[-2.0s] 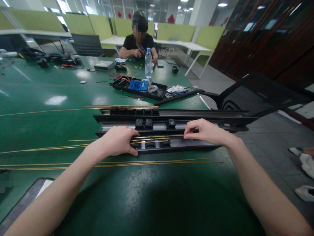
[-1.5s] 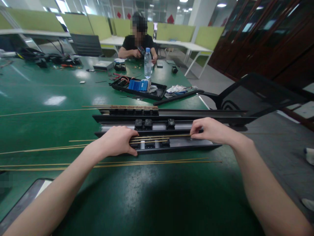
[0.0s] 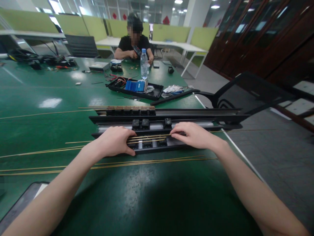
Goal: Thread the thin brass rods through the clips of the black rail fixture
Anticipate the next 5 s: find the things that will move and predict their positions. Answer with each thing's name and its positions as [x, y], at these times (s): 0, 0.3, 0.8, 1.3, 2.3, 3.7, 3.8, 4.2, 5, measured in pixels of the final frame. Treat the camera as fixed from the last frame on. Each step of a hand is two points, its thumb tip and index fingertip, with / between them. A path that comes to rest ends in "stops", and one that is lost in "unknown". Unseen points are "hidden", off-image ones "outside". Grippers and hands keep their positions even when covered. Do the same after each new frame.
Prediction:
right hand: [173, 135]/[171, 137] [170, 135]/[168, 137] [172, 135]/[170, 137] [174, 135]/[173, 136] [190, 135]/[193, 134] [211, 133]/[210, 132] [211, 133]/[210, 132] [215, 132]/[213, 131] [187, 128]/[184, 129]

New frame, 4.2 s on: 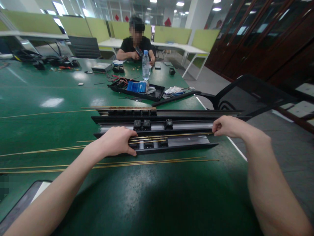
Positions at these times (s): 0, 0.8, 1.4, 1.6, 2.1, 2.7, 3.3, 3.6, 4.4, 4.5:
thin brass rod: [171, 135] [171, 136] [165, 138] [163, 139] [163, 140] [168, 138] [170, 137] stops
left hand: [138, 154]/[137, 137] [137, 154]/[136, 137] [127, 158]/[125, 144] [126, 159]/[124, 145] [127, 159]/[124, 145] [131, 160]/[127, 143] [126, 158]/[128, 139] stops
right hand: [216, 133]/[214, 132] [189, 128]/[186, 130] [162, 139]/[161, 141] [160, 139]/[161, 143] [159, 141]/[161, 145] [164, 139]/[165, 143] [167, 137]/[170, 142] [168, 136]/[171, 142] [176, 136]/[175, 140] [177, 136]/[176, 140]

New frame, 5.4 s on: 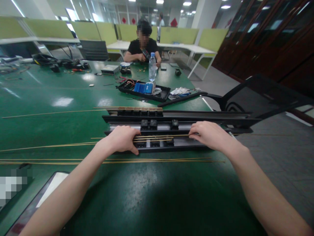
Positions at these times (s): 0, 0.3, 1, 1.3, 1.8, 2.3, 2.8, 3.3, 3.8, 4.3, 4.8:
right hand: [191, 134]/[191, 137] [192, 134]/[193, 137] [194, 134]/[195, 137] [195, 134]/[197, 137] [206, 135]/[206, 136] [210, 135]/[207, 135] [209, 137]/[206, 138] unknown

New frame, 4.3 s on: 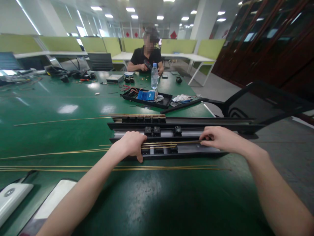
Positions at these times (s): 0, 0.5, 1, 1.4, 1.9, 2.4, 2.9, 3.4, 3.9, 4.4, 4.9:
right hand: [202, 142]/[201, 141] [195, 135]/[195, 139] [185, 136]/[189, 143] [180, 137]/[186, 145] [180, 139]/[186, 147] [182, 141]/[183, 147] [184, 142]/[182, 144] [187, 142]/[189, 144] [190, 141]/[193, 143] [192, 141]/[195, 143] [197, 140]/[199, 143]

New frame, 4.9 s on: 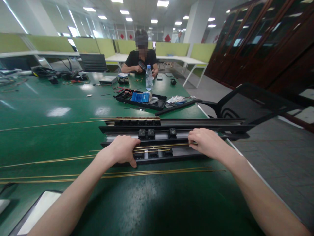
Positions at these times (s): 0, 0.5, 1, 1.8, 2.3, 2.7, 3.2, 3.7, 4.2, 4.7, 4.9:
right hand: [192, 142]/[193, 145] [199, 142]/[199, 145] [206, 142]/[204, 144] [212, 143]/[210, 143] [217, 143]/[215, 143] [228, 139]/[224, 137] [192, 137]/[190, 144] [172, 143]/[178, 151] [172, 145]/[173, 150] [175, 147]/[173, 147] [177, 147]/[174, 147]

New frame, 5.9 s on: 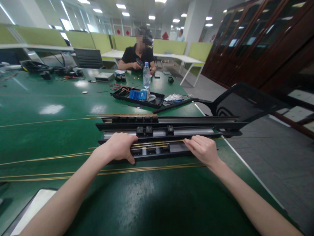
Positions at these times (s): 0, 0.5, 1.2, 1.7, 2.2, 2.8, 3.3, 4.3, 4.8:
right hand: [187, 142]/[189, 146] [194, 142]/[196, 145] [202, 141]/[203, 142] [205, 140]/[207, 142] [208, 140]/[211, 142] [215, 141]/[216, 140] [221, 140]/[222, 140] [224, 139]/[225, 135] [189, 137]/[186, 137]

